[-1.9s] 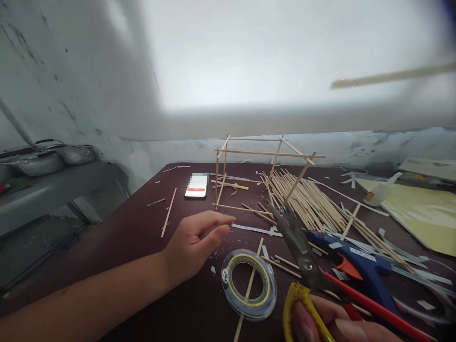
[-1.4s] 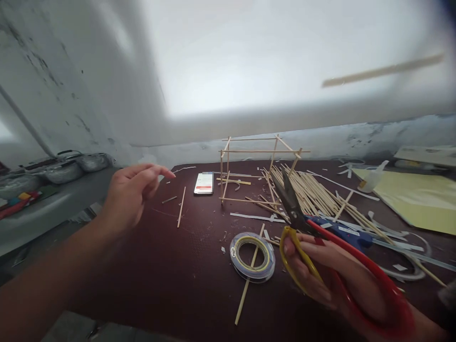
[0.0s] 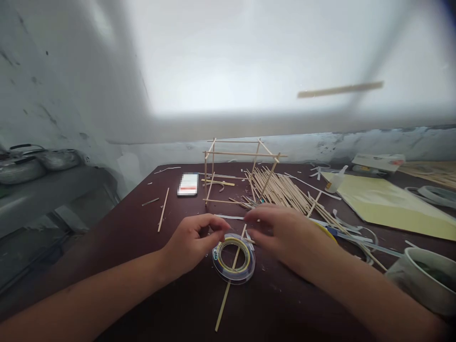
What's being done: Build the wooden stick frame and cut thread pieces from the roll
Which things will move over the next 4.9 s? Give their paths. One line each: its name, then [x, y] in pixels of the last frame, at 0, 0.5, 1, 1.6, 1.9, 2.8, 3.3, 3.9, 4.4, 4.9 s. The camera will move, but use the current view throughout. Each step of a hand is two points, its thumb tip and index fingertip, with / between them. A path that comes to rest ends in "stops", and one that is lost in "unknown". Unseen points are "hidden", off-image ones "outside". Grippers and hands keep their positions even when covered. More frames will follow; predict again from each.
thin thread: hidden hidden hidden hidden hidden hidden hidden hidden [242, 225] [242, 236]
left hand: [226, 234]/[229, 231] [226, 236]/[231, 230] [229, 237]/[234, 237] [229, 236]/[232, 237] [230, 237]/[231, 237] [230, 238]/[231, 239] [230, 239]/[231, 239] [226, 217]/[241, 226] [241, 224]/[242, 235] [245, 236]/[245, 244]
right hand: [253, 228]/[246, 221] [239, 236]/[236, 242] [239, 236]/[228, 225] [243, 235]/[230, 221] [242, 234]/[230, 229] [243, 233]/[231, 226] [242, 233]/[233, 228] [248, 225]/[239, 216] [249, 225]/[238, 218] [246, 229]/[236, 224]

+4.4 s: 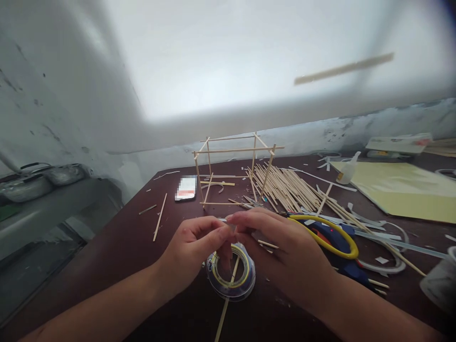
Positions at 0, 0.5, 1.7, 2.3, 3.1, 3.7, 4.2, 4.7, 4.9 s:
thread roll with yellow inner ring: [231, 271] [230, 271] [230, 268] [219, 272] stops
thin thread: [234, 231] [235, 243] [172, 217] [134, 203] [133, 199] [134, 209] [153, 223] [174, 237] [188, 235]
left hand: [234, 229]/[237, 243] [239, 243]/[240, 252] [126, 176]/[129, 175] [94, 168]/[90, 166] [102, 170]/[99, 169] [98, 175]/[91, 171] [117, 180]/[114, 179] [161, 192]/[171, 196] [191, 223]/[194, 238]
right hand: [243, 230]/[229, 224] [240, 235]/[228, 230] [237, 262]/[218, 229] [219, 242]/[210, 217] [174, 221]/[161, 217] [191, 243]/[181, 237] [195, 239]/[184, 225] [197, 241]/[183, 223] [201, 238]/[186, 222]

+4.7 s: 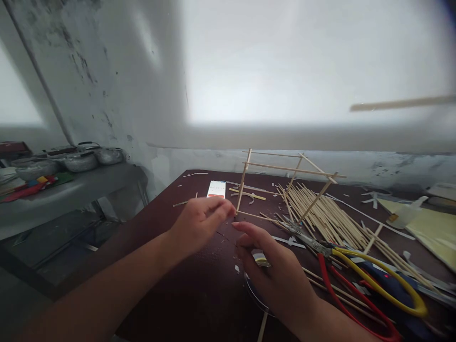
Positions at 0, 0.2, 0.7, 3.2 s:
scissors with red and yellow handles: [321, 248] [321, 248] [321, 248] [280, 250]
thin thread: [228, 237] [239, 239] [244, 244] [241, 231]
left hand: [222, 193]/[229, 199] [243, 228]/[244, 243] [243, 244]/[244, 246] [241, 229]/[235, 234]
right hand: [245, 246]/[235, 226] [251, 245]/[240, 227] [253, 246]/[246, 228] [279, 275]/[270, 244]

